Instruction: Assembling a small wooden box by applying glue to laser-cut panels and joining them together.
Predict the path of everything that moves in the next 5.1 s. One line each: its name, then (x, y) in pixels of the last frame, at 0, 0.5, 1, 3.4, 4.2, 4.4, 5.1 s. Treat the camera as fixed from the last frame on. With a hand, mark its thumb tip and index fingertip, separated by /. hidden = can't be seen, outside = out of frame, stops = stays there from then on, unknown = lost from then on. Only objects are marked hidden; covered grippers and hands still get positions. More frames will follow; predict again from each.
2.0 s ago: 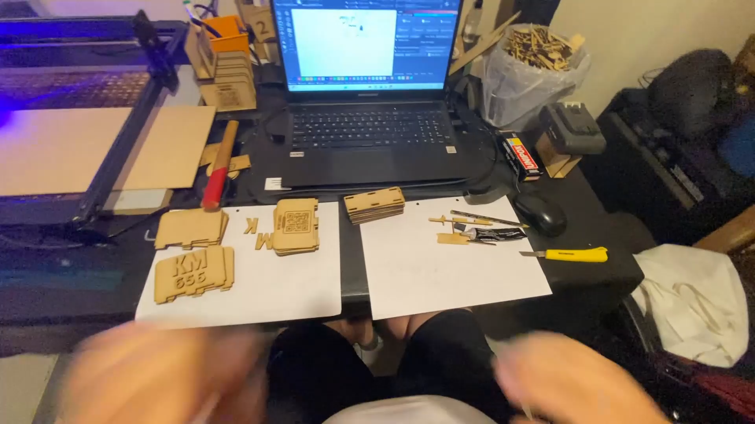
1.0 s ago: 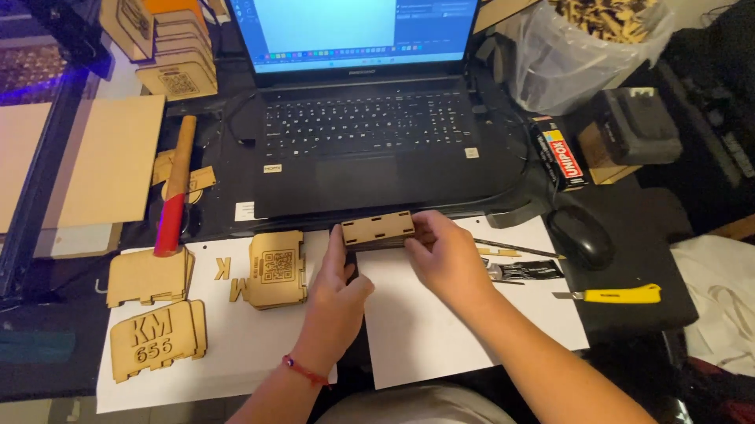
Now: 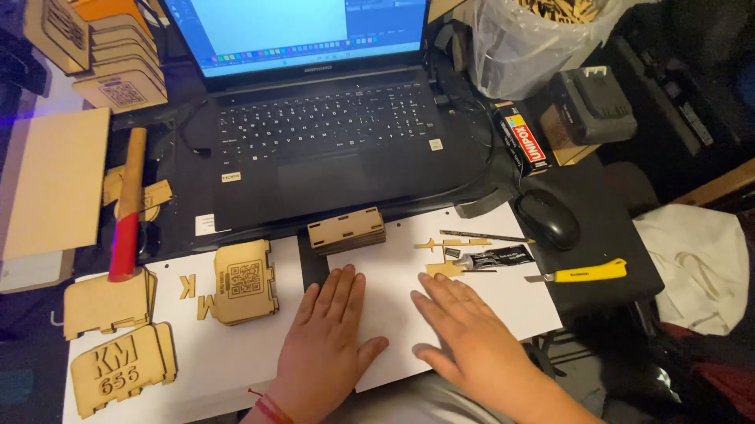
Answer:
light slotted wooden panel: hidden hidden hidden hidden (355, 224) (352, 229) (389, 320)
left hand: (385, 339)/(361, 277) (329, 320)/(348, 283) (322, 303)/(343, 292) outside (331, 239)/(326, 240) (328, 234)/(336, 224) (369, 330)/(382, 307)
right hand: (416, 351)/(413, 297) (426, 371)/(385, 323) (437, 360)/(385, 323) unknown

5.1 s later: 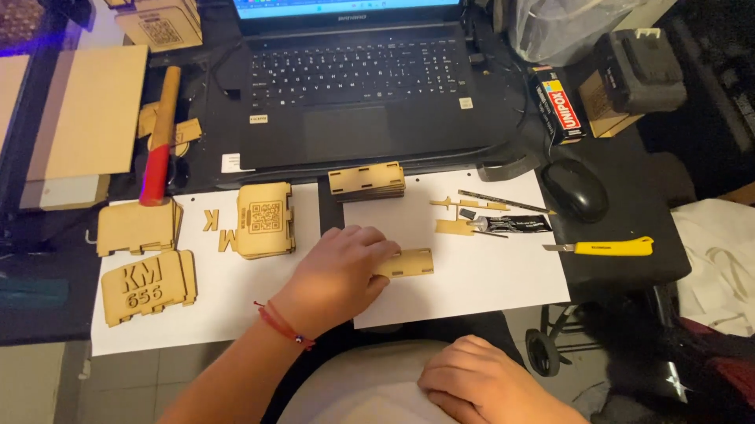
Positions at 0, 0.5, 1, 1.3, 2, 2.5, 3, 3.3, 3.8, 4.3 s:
light slotted wooden panel: (401, 264) (423, 268) (453, 318) (463, 331) (404, 258) (401, 259) stops
darker slotted wooden panel: (367, 178) (367, 178) (367, 178) (367, 178) (367, 178) (371, 174) (431, 199) (537, 225) (679, 293) (650, 288)
left hand: (379, 277)/(395, 257) (389, 279)/(413, 262) (411, 308)/(407, 315) (417, 330)/(416, 314) (379, 264)/(375, 239) (354, 191)/(340, 184) (406, 211)/(407, 179) (480, 239)/(492, 193) (616, 312)/(596, 270) (575, 251)/(523, 288)
right hand: (427, 389)/(421, 386) (465, 342)/(456, 333) (510, 318)/(504, 310) (524, 325)/(530, 328) (444, 276)/(435, 245) (438, 275)/(428, 253) (485, 243)/(496, 192) (588, 241)/(590, 204) outside/(753, 271) outside/(713, 287)

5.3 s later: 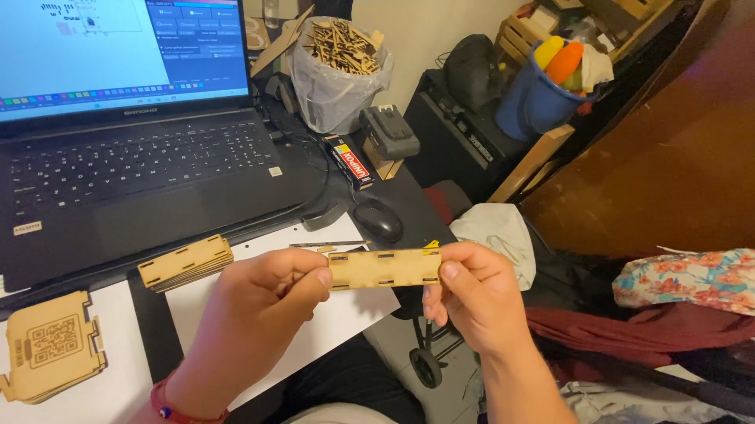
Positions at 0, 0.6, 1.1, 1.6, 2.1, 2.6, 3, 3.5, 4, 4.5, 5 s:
light slotted wooden panel: (231, 329) (231, 329) (231, 329) (231, 329) (231, 329) (231, 329) (231, 329) (231, 329) (231, 329) (218, 338) (218, 338)
darker slotted wooden panel: (385, 267) (289, 283) (235, 301) stops
black glue tube: (347, 258) (347, 258) (347, 258) (338, 263) (344, 270) (347, 269) (343, 282) (289, 319) (294, 303) (272, 318) (274, 318)
left hand: (318, 278)/(326, 296) (230, 302)/(243, 304) (183, 318)/(191, 322) (189, 335)/(193, 318) (201, 350)/(205, 334) (208, 352)/(206, 339) (213, 361)/(202, 341) (244, 357)/(222, 324) (245, 357)/(219, 322) (216, 361)/(205, 340) (213, 362)/(206, 339)
right hand: (444, 264)/(428, 263) (336, 272)/(328, 271) (270, 288)/(275, 296) (347, 265)/(337, 250) (355, 266)/(344, 256) (351, 267)/(342, 256) (341, 297)/(342, 283) (286, 321)/(285, 306) (280, 293)/(271, 301) (251, 316)/(250, 312) (253, 315)/(251, 312)

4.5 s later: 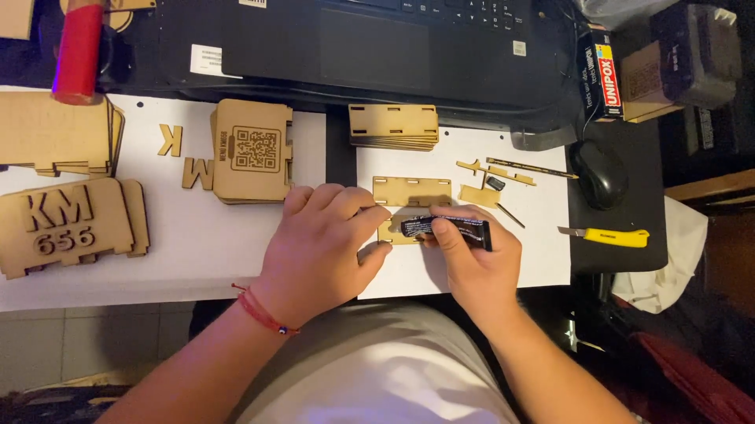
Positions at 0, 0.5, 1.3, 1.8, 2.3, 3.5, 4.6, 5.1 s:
black glue tube: (446, 228) (448, 231) (478, 229) (496, 228) (504, 230) (436, 230) (456, 210) (476, 214)
right hand: (438, 220)/(434, 213) (441, 221)/(436, 214) (474, 218)/(466, 214) (496, 217)/(488, 213) (503, 218)/(496, 217) (428, 218)/(425, 212) (448, 198)/(445, 200) (477, 202)/(474, 205)

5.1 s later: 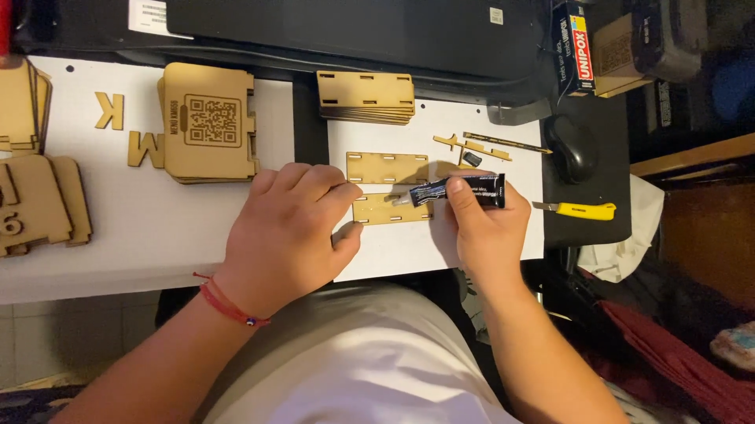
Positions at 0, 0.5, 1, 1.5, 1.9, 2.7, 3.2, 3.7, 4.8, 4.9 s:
light slotted wooden panel: (392, 208) (393, 207) (392, 207) (393, 204) (393, 205) (393, 205) (393, 205) (397, 195) (423, 192) (420, 193)
black glue tube: (454, 191) (472, 189) (548, 178) (517, 195) (481, 203) (527, 193) (552, 210) (495, 215) (566, 239) (572, 234)
left hand: (348, 221)/(351, 197) (349, 221)/(351, 199) (350, 223)/(353, 196) (353, 224)/(355, 198) (356, 226)/(355, 200) (354, 224)/(354, 198) (355, 227)/(355, 199) (360, 232)/(357, 193) (401, 248)/(393, 245) (399, 247)/(385, 235)
right hand: (455, 179)/(452, 181) (473, 174)/(476, 178) (541, 157)/(552, 167) (519, 176)/(537, 178) (479, 188)/(500, 192) (538, 185)/(550, 188) (556, 203)/(566, 198) (496, 209)/(514, 209) (557, 230)/(579, 235) (563, 227)/(584, 227)

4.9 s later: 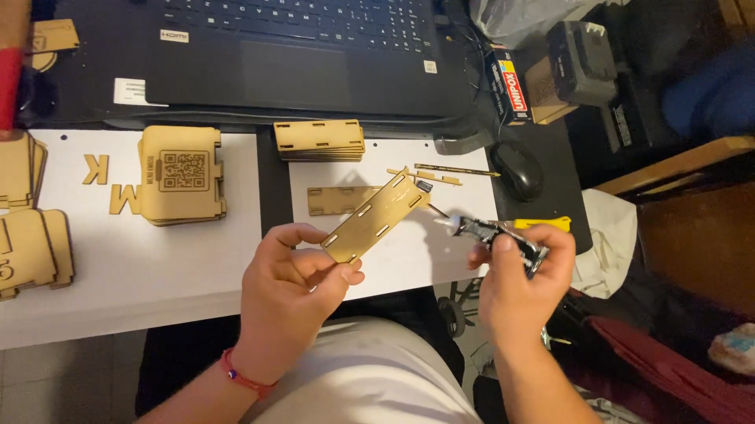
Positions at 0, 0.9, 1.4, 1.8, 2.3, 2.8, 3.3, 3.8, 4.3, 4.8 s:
light slotted wooden panel: (373, 219) (361, 236) (363, 241) (363, 241) (363, 241) (362, 243) (365, 241) (371, 226) (416, 214) (421, 227)
black glue tube: (495, 239) (485, 198) (471, 194) (478, 201) stops
thin notched wooden stick: (426, 177) (426, 177) (426, 177) (426, 177) (426, 177) (452, 181) (491, 187) (480, 235) (492, 243) (509, 236)
left hand: (354, 268)/(341, 259) (322, 257)/(328, 223) (316, 259)/(329, 228) (318, 264)/(324, 226) (320, 263)/(327, 231) (319, 262)/(328, 232) (326, 265)/(326, 236) (347, 269)/(336, 229) (385, 267)/(372, 224) (382, 284)/(364, 237)
right hand: (503, 238)/(520, 236) (483, 202)/(483, 195) (467, 200)/(464, 188) (470, 192)/(460, 182) (453, 184)/(449, 181) (406, 173)/(407, 177) (539, 156)/(553, 146) (516, 255)/(523, 236) (527, 274)/(530, 275) (533, 274)/(551, 296)

